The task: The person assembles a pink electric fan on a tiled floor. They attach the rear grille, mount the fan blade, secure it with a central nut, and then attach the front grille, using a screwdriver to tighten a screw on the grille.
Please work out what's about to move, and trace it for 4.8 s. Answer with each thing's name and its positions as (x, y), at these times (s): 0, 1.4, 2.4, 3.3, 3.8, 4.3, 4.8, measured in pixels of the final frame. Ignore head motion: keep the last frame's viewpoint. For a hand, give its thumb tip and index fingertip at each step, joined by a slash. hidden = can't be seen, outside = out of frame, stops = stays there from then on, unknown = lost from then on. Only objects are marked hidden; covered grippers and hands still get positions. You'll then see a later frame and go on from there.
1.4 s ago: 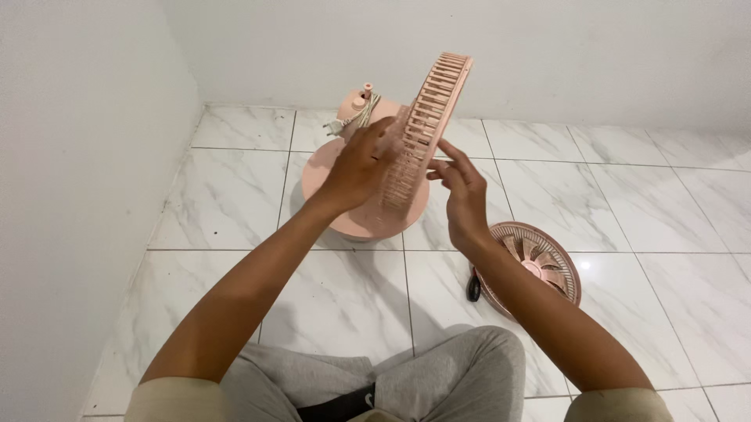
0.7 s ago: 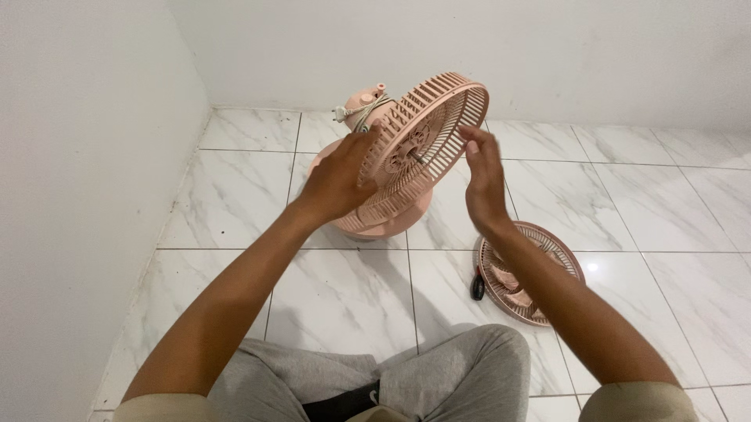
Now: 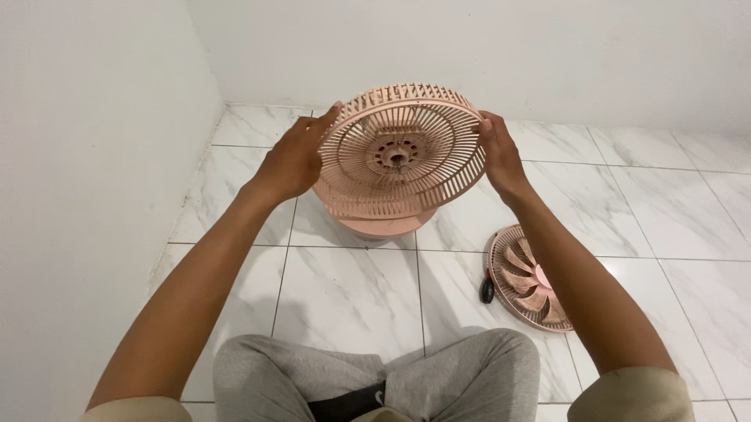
pink fan body with rear grille: (397, 155) (365, 137) (346, 121) (364, 106) (388, 107) (398, 117) (408, 130)
left hand: (310, 155)/(338, 104) (366, 138)/(303, 75) (326, 109)/(293, 29) (381, 127)/(356, 106) (391, 137)/(356, 102) (380, 136)/(364, 98) (358, 129)/(342, 106)
right hand: (487, 119)/(476, 116) (384, 180)/(372, 155) (390, 138)/(415, 108) (371, 152)/(400, 123) (367, 179)/(385, 152) (464, 101)/(488, 81) (471, 131)/(476, 117)

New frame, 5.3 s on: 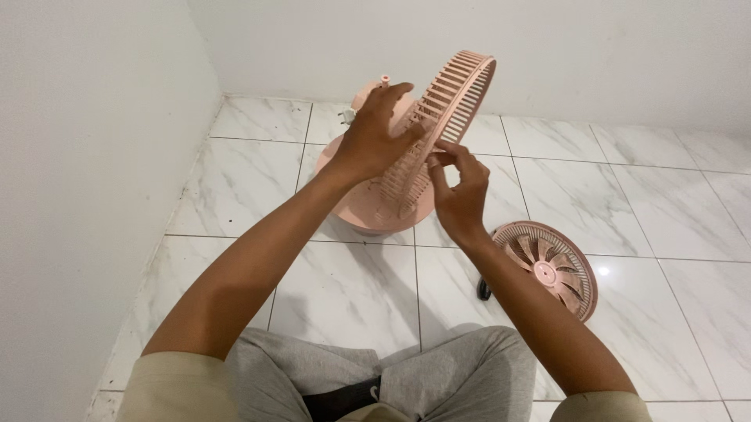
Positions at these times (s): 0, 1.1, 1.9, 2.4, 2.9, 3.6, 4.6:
pink fan body with rear grille: (413, 138) (396, 150) (390, 150) (392, 151) (393, 144) (393, 144) (388, 137)
left hand: (426, 127)/(408, 87) (342, 121)/(354, 90) (318, 116)/(326, 90) (321, 127)/(320, 92) (349, 178)/(335, 130) (347, 212)/(330, 216) (352, 197)/(348, 198)
right hand: (432, 159)/(436, 143) (491, 111)/(479, 111) (476, 121)/(475, 122) (489, 122)/(487, 111) (448, 175)/(482, 132) (429, 212)/(435, 212) (419, 194)/(408, 199)

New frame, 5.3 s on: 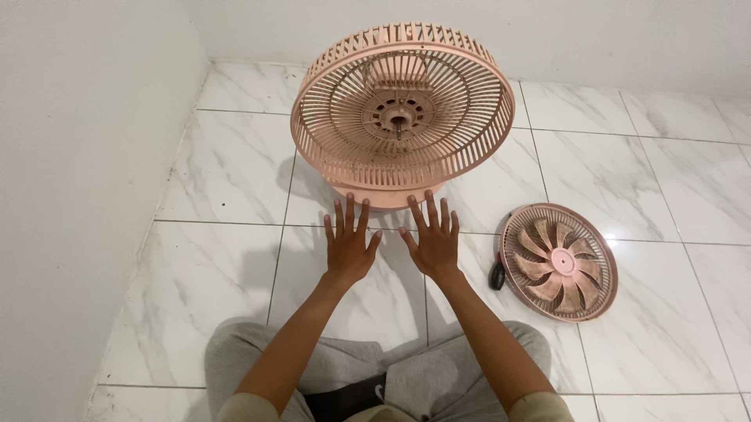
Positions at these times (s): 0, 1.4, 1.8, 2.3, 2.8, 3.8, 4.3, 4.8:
dusty pink fan blade: (562, 261) (562, 261) (562, 261) (563, 263) (578, 257) (482, 241) (443, 229) (417, 190)
left hand: (380, 232)/(364, 199) (511, 279)/(519, 253) (533, 274)/(542, 250) (544, 269)/(547, 254) (563, 266)/(571, 242) (461, 263)/(460, 221) (421, 267)/(414, 222) (404, 233)/(389, 185)
right hand: (401, 230)/(412, 197) (552, 291)/(575, 272) (560, 287)/(581, 273) (555, 281)/(576, 270) (572, 282)/(597, 262) (482, 272)/(514, 232) (440, 254)/(469, 221) (413, 212)/(441, 178)

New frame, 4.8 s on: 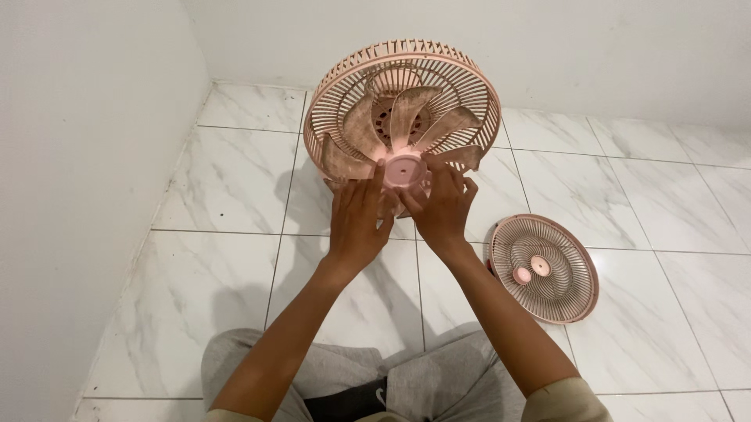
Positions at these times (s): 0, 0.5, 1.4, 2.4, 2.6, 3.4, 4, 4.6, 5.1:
dusty pink fan blade: (402, 169) (400, 153) (405, 153) (402, 153) (405, 151) (403, 150) (403, 151) (403, 152) (407, 147)
left hand: (392, 207)/(379, 160) (389, 196)/(377, 145) (386, 193)/(388, 143) (398, 200)/(379, 149) (389, 191)/(387, 144) (395, 197)/(380, 142) (374, 125)/(360, 80) (397, 68)/(400, 44) (396, 67)/(401, 43)
right hand: (399, 191)/(424, 158) (398, 176)/(422, 143) (398, 169)/(427, 144) (383, 167)/(423, 139) (384, 158)/(423, 143) (414, 156)/(429, 134) (429, 151)/(410, 153) (421, 136)/(420, 156) (402, 137)/(429, 145)

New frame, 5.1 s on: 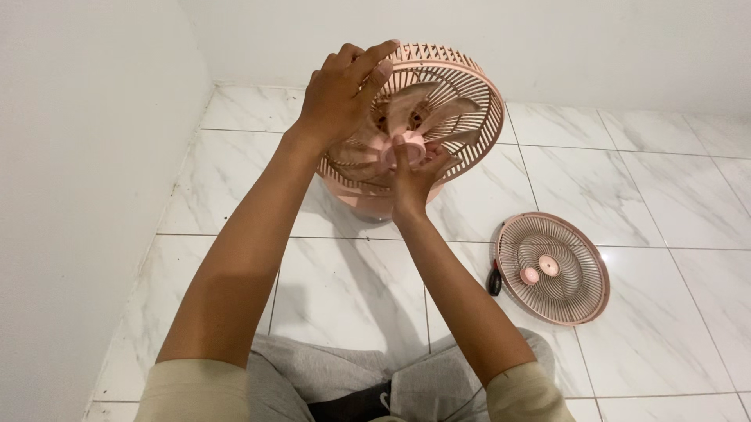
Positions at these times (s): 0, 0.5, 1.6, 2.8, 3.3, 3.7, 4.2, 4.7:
right hand: (399, 137)/(427, 144) (389, 139)/(430, 138) (391, 137)/(426, 146) (391, 164)/(391, 137) (399, 156)/(383, 143) (399, 156)/(380, 141) (424, 152)/(423, 155) (405, 131)/(424, 144)

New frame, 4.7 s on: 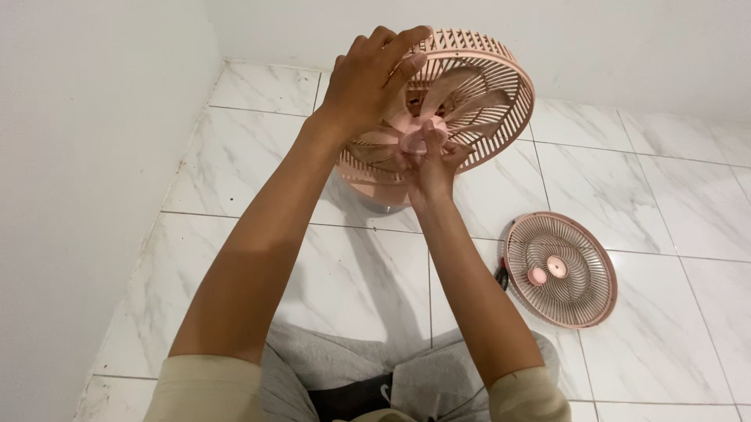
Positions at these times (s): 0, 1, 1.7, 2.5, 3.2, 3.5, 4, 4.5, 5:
right hand: (427, 124)/(444, 138) (401, 127)/(443, 122) (435, 143)/(455, 154) (426, 116)/(439, 139) (401, 126)/(447, 119) (396, 129)/(446, 113) (419, 121)/(446, 131) (401, 135)/(445, 112) (417, 148)/(405, 125)

